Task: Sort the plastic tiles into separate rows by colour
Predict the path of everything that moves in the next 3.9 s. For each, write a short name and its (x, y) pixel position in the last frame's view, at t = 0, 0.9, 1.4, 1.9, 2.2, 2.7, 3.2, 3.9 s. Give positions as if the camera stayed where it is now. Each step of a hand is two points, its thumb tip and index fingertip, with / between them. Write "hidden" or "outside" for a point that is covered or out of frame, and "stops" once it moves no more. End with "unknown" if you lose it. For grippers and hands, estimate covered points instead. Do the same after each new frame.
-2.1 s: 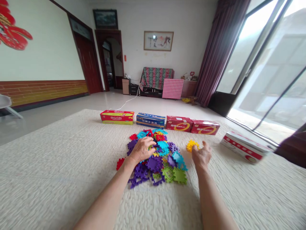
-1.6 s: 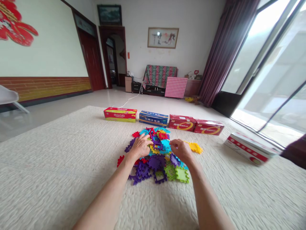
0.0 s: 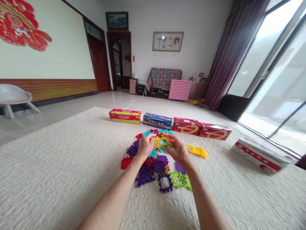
yellow plastic tile: (157, 142) (162, 144) (182, 144) hidden hidden hidden hidden hidden
yellow plastic tile: hidden hidden hidden hidden hidden hidden (165, 133) (170, 126)
heap of multicoloured plastic tiles: (158, 161) (158, 161) (158, 161) (161, 162) (159, 158) (157, 155) (155, 155) (157, 158)
left hand: (153, 138)/(157, 135) (159, 140)/(161, 136) (161, 137)/(162, 134) (161, 136)/(166, 136) (156, 135)/(160, 134) (152, 129)/(156, 130) (151, 130)/(155, 131) (153, 130)/(155, 133)
right hand: (166, 146)/(166, 137) (160, 149)/(162, 139) (181, 148)/(181, 140) (183, 146)/(182, 140) (168, 144)/(167, 138) (168, 135)/(165, 136) (171, 137)/(167, 135) (174, 129)/(173, 130)

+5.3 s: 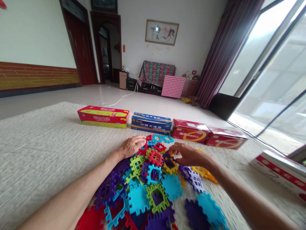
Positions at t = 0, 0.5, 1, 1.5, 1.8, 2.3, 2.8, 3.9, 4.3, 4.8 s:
yellow plastic tile: hidden (172, 146) (205, 154) (205, 154) (205, 154) (205, 154) (205, 154) hidden hidden hidden
yellow frame tile: (170, 166) (170, 166) (170, 166) (170, 166) (170, 166) (172, 169) (222, 158) hidden hidden hidden
yellow frame tile: hidden hidden hidden hidden hidden hidden (180, 177) (189, 162) (224, 159) hidden
heap of multicoloured plastic tiles: (151, 190) (151, 190) (151, 190) (151, 190) (151, 190) (151, 190) (151, 190) (151, 190) (151, 190) (153, 200)
left hand: (145, 141)/(148, 143) (145, 141)/(148, 143) (146, 142)/(148, 143) (146, 142)/(147, 142) (146, 142)/(147, 143) (146, 142)/(148, 143) (146, 142)/(148, 142) (145, 141)/(147, 142) (142, 136)/(143, 139) (139, 164)/(145, 161)
right hand: (179, 159)/(169, 154) (180, 154)/(176, 155) (218, 166)/(208, 160) (207, 176)/(197, 167) (212, 171)/(202, 163) (181, 174)/(176, 173) (220, 155)/(215, 152) (199, 161)/(190, 160) (232, 156)/(226, 153) (154, 173)/(148, 160)

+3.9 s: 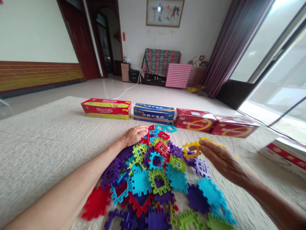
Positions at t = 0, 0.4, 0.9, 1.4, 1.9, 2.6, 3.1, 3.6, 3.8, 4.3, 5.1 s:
yellow frame tile: (192, 150) (230, 148) hidden hidden hidden hidden hidden hidden hidden hidden hidden
yellow plastic tile: hidden hidden hidden hidden hidden (150, 148) (173, 147) (204, 171) (222, 161) hidden hidden
heap of multicoloured plastic tiles: (155, 179) (155, 179) (155, 183) (156, 183) (156, 185) (157, 181) (162, 190) (162, 190) (162, 190) (162, 187) (158, 177)
left hand: (148, 131)/(150, 132) (144, 125)/(146, 129) (141, 151)/(147, 149) (135, 152)/(143, 153) (135, 152)/(146, 146) (138, 152)/(146, 152) (142, 151)/(152, 150) (154, 162)/(166, 161) (151, 167)/(164, 166) (157, 178)/(169, 177) outside
right hand: (201, 148)/(193, 148) (240, 144)/(233, 142) (155, 159)/(150, 147) (170, 157)/(161, 148) (154, 147)/(150, 146) (159, 146)/(156, 143) (180, 144)/(175, 136) (213, 163)/(200, 158) (231, 155)/(217, 150) (196, 164)/(188, 155) (203, 193)/(198, 175)

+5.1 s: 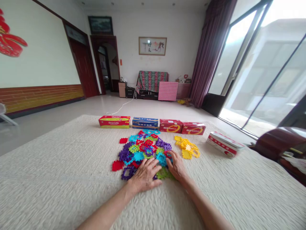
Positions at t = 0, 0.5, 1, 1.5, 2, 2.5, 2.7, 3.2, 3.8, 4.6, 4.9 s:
heap of multicoloured plastic tiles: (146, 153) (145, 153) (146, 154) (145, 154) (145, 154) (144, 153) (143, 154) (140, 155) (136, 157) stops
right hand: (167, 158)/(166, 152) (166, 154)/(164, 150) (167, 154)/(165, 150) (170, 152)/(168, 148) (169, 152)/(167, 148) (170, 152)/(167, 148) (172, 151)/(171, 146) (169, 143)/(167, 141) (193, 144)/(192, 141) (195, 144)/(192, 142) (201, 138)/(200, 135)

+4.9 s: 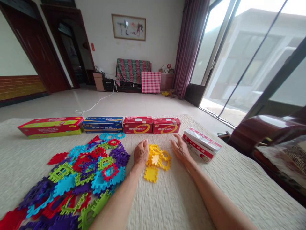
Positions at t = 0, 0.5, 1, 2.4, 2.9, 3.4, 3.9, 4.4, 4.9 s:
white and red cardboard box: (201, 144) (208, 145) stops
yellow tile with cut-out: hidden (164, 156) (171, 145) stops
yellow tile with arched opening: (165, 164) (165, 164) (165, 164) (165, 164) (165, 164) (165, 164) (166, 162) (173, 161) (174, 152)
right hand: (172, 140)/(173, 135) (172, 151)/(169, 139) (174, 150)/(166, 142) (173, 145)/(173, 145) (174, 151)/(169, 144) (174, 151)/(166, 143) (167, 168)/(165, 159) (173, 161)/(171, 157) (176, 156)/(170, 151)

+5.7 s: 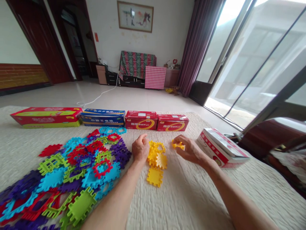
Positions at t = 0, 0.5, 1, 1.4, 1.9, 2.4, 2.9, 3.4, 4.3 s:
solid yellow tile: (162, 161) (161, 160) (178, 143) (178, 145) (177, 142) (177, 142) (177, 142) hidden hidden
solid yellow tile: hidden hidden (154, 156) (154, 156) (155, 158) (171, 156) (172, 157) (178, 142) (177, 142)
right hand: (177, 150)/(173, 146) (166, 168)/(162, 158) (181, 146)/(179, 139) (176, 147)/(173, 143) (160, 165)/(158, 163) (176, 151)/(174, 155) (174, 163)/(172, 157) (182, 145)/(179, 140) (161, 166)/(158, 159)

